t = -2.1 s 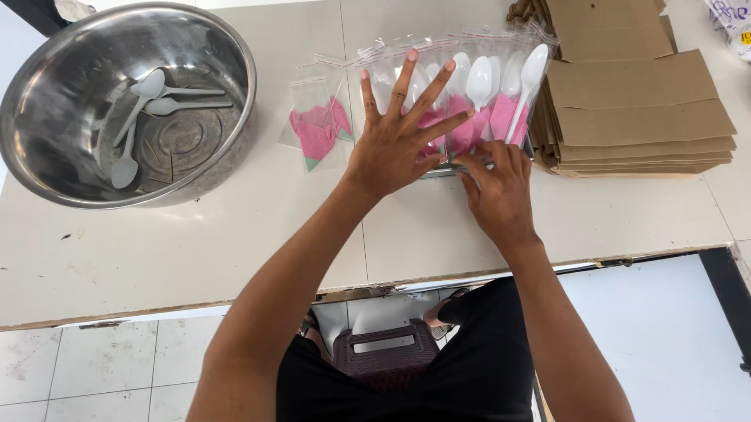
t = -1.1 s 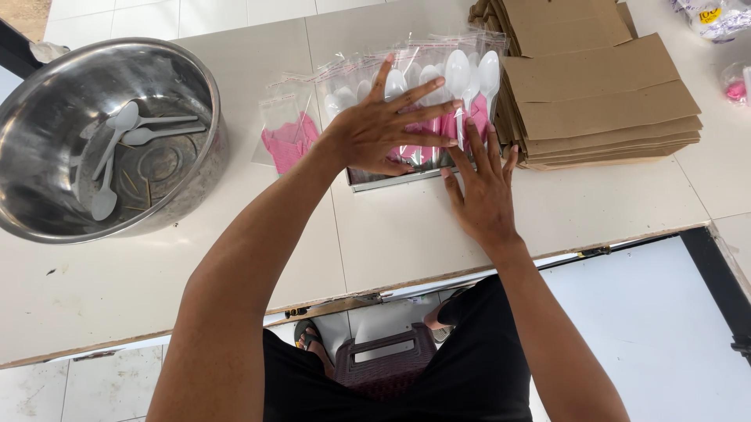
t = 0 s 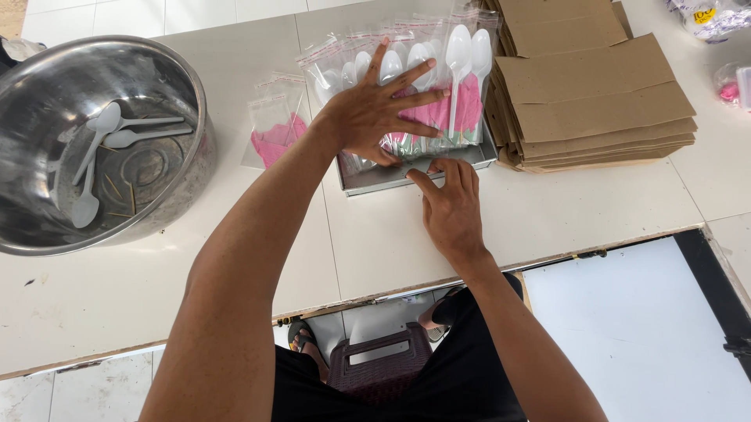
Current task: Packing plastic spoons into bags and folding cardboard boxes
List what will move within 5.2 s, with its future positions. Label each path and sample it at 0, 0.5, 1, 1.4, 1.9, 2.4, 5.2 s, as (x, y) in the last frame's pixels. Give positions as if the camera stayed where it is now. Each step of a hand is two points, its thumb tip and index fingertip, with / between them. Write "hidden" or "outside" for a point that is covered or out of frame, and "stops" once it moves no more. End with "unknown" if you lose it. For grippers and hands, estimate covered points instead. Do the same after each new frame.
pile of bagged spoons with pink napkins: (401, 89) (398, 83) (394, 89) (398, 90) (398, 95) (396, 108) (396, 108)
bagged white spoon with pink napkin: (455, 79) (454, 75) (455, 89) (455, 100) (459, 103) (458, 113) (458, 113)
left hand: (397, 169)/(437, 133) (396, 168)/(437, 132) (394, 175)/(441, 145) (400, 173)/(436, 151) (379, 169)/(400, 141) (312, 156)/(309, 136) unknown
right hand: (436, 190)/(411, 172) (423, 190)/(410, 173) (457, 150)/(446, 116) (459, 145)/(451, 130) (447, 143)/(447, 123) (413, 220)/(407, 196) unknown

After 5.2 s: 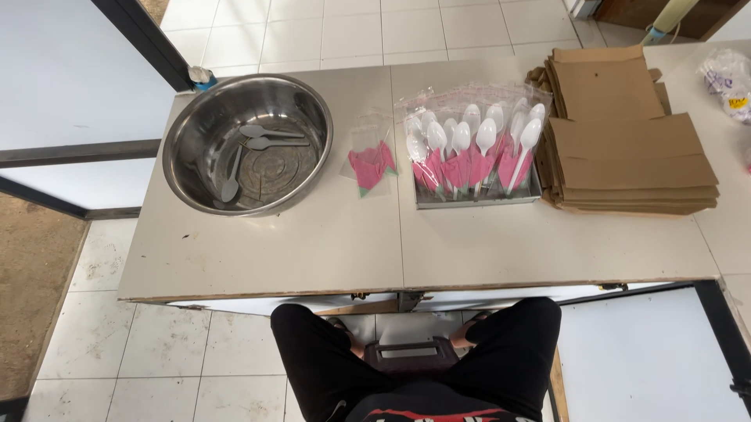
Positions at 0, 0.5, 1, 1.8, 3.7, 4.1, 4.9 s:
white plastic spoon: hidden hidden hidden (422, 333) hidden (700, 381) (464, 105)

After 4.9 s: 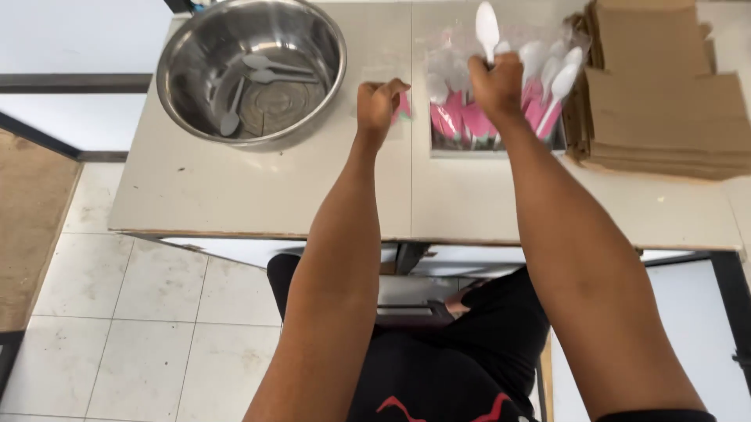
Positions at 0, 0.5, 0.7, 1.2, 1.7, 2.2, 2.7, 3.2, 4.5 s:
white plastic spoon: (489, 47) (489, 63) (486, 115) (484, 164) (484, 159) (480, 140) (476, 146) (478, 166) (451, 151)
clear bag with pink napkin: (397, 103) (390, 112) (376, 107) (371, 101) (378, 147) (378, 179) (375, 180) (374, 186) (381, 194)
left hand: (404, 92)/(383, 111) (386, 102)/(368, 119) (367, 120)/(363, 123) (378, 123)/(359, 113) (378, 158)/(372, 127) (379, 166)/(378, 151) (381, 161)/(387, 161) (387, 161)/(390, 160) (399, 178)/(398, 173)
right hand: (472, 68)/(481, 88) (477, 74)/(485, 99) (476, 107)/(483, 128) (475, 153)/(478, 185) (475, 152)/(475, 179) (473, 148)/(472, 160) (480, 148)/(475, 148) (479, 166)/(477, 161) (467, 145)/(482, 140)

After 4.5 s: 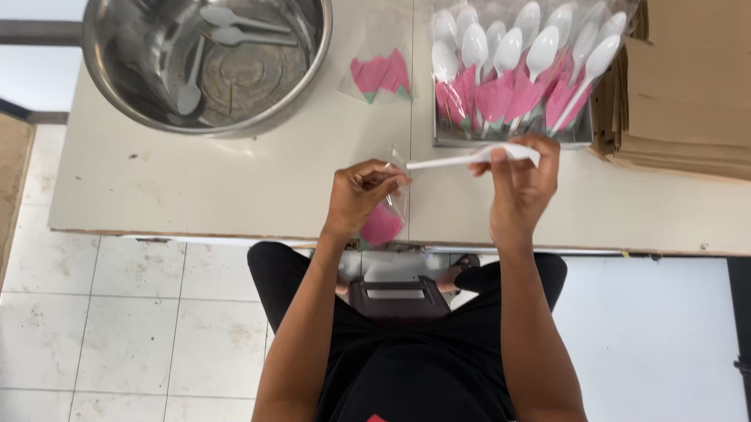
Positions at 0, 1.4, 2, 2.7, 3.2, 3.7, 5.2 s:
white plastic spoon: (475, 158) (414, 168) (405, 170) (417, 173) (401, 188) (389, 216) (384, 223)
clear bag with pink napkin: (385, 206) (381, 207) (378, 208) (375, 217) stops
left hand: (406, 182)/(404, 175) (400, 177)/(402, 168) (397, 175)/(397, 165) (392, 172)/(397, 166) (392, 169)/(392, 164) (386, 164)/(388, 159) (364, 182)/(346, 184)
right hand: (497, 153)/(516, 144) (442, 138)/(445, 125) (433, 138)/(433, 133) (447, 128)/(448, 129) (430, 152)/(430, 147) (411, 180)/(407, 169) (246, 77)/(237, 86)

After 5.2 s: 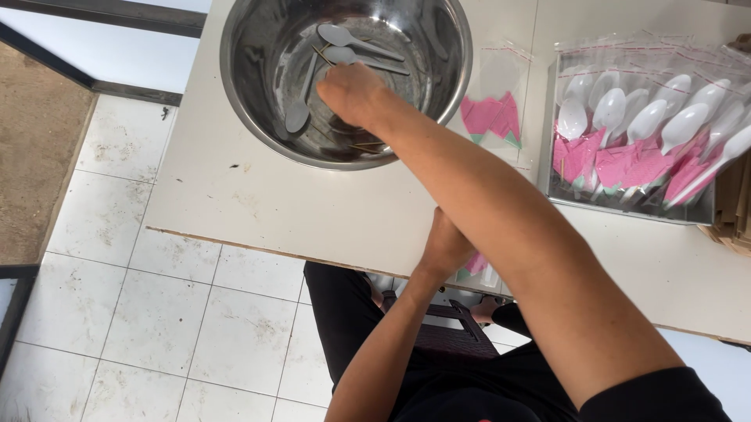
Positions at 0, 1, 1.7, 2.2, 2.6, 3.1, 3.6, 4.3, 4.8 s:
white plastic spoon: (489, 274) (497, 233) (497, 231) (530, 206) (513, 192) (654, 145) (655, 161) (662, 162) (683, 162)
clear bag with pink napkin: (480, 265) (483, 236) (484, 230) (522, 193) (508, 183) (636, 144) (645, 157) (652, 164) (669, 162)
wooden toothpick: (324, 57) (537, 182) (545, 194) hidden hidden hidden hidden hidden hidden
left hand: (469, 226)/(455, 228) (507, 224)/(499, 204) (504, 227)/(503, 202) (512, 231)/(512, 214) (508, 228)/(505, 229) (508, 223)/(518, 208) (504, 220)/(515, 218) (498, 218)/(512, 215) (501, 218)/(520, 214)
right hand: (355, 97)/(345, 105) (554, 170)/(546, 173) (563, 191)/(550, 186) (617, 172)/(613, 175) (603, 174)/(620, 134) (663, 171)/(667, 165) (666, 178)/(685, 169) (652, 176)/(707, 146) (665, 190)/(713, 159)

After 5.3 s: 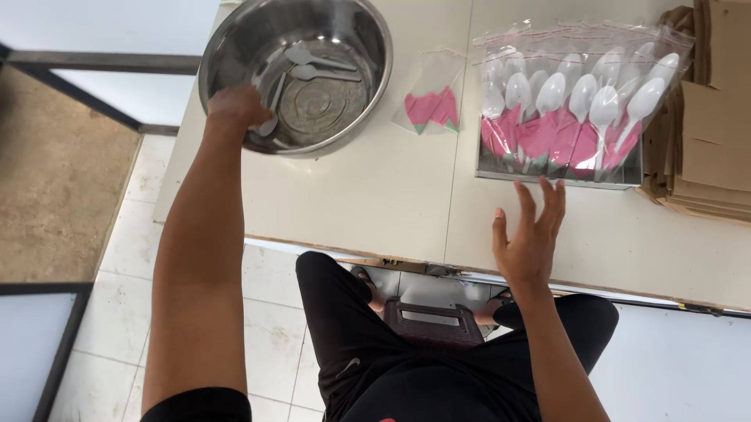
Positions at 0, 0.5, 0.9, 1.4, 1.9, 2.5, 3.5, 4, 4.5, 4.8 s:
white plastic spoon: (271, 110) (282, 78) (438, 195) (504, 206) (505, 211) (507, 215) (513, 193) (473, 201) (447, 221) (432, 231)
clear bag with pink napkin: (421, 102) (421, 102) (421, 102) (427, 101) (416, 130) (412, 189) (426, 235) (421, 240) (419, 250) (410, 256)
left hand: (273, 113)/(259, 113) (273, 101)/(263, 90) (414, 188)/(436, 184) (452, 131)/(459, 112) (414, 154)/(416, 139) (420, 196)/(398, 172) (434, 244)/(434, 223) (432, 243)/(434, 224) (423, 244)/(426, 229) (417, 245)/(421, 229)
right hand: (503, 209)/(519, 183) (515, 212)/(526, 190) (515, 208)/(489, 194) (506, 219)/(493, 210) (509, 223)/(496, 215) (512, 220)/(496, 206) (506, 204)/(510, 194) (465, 214)/(514, 166) (453, 223)/(468, 177) (460, 206)/(457, 189)

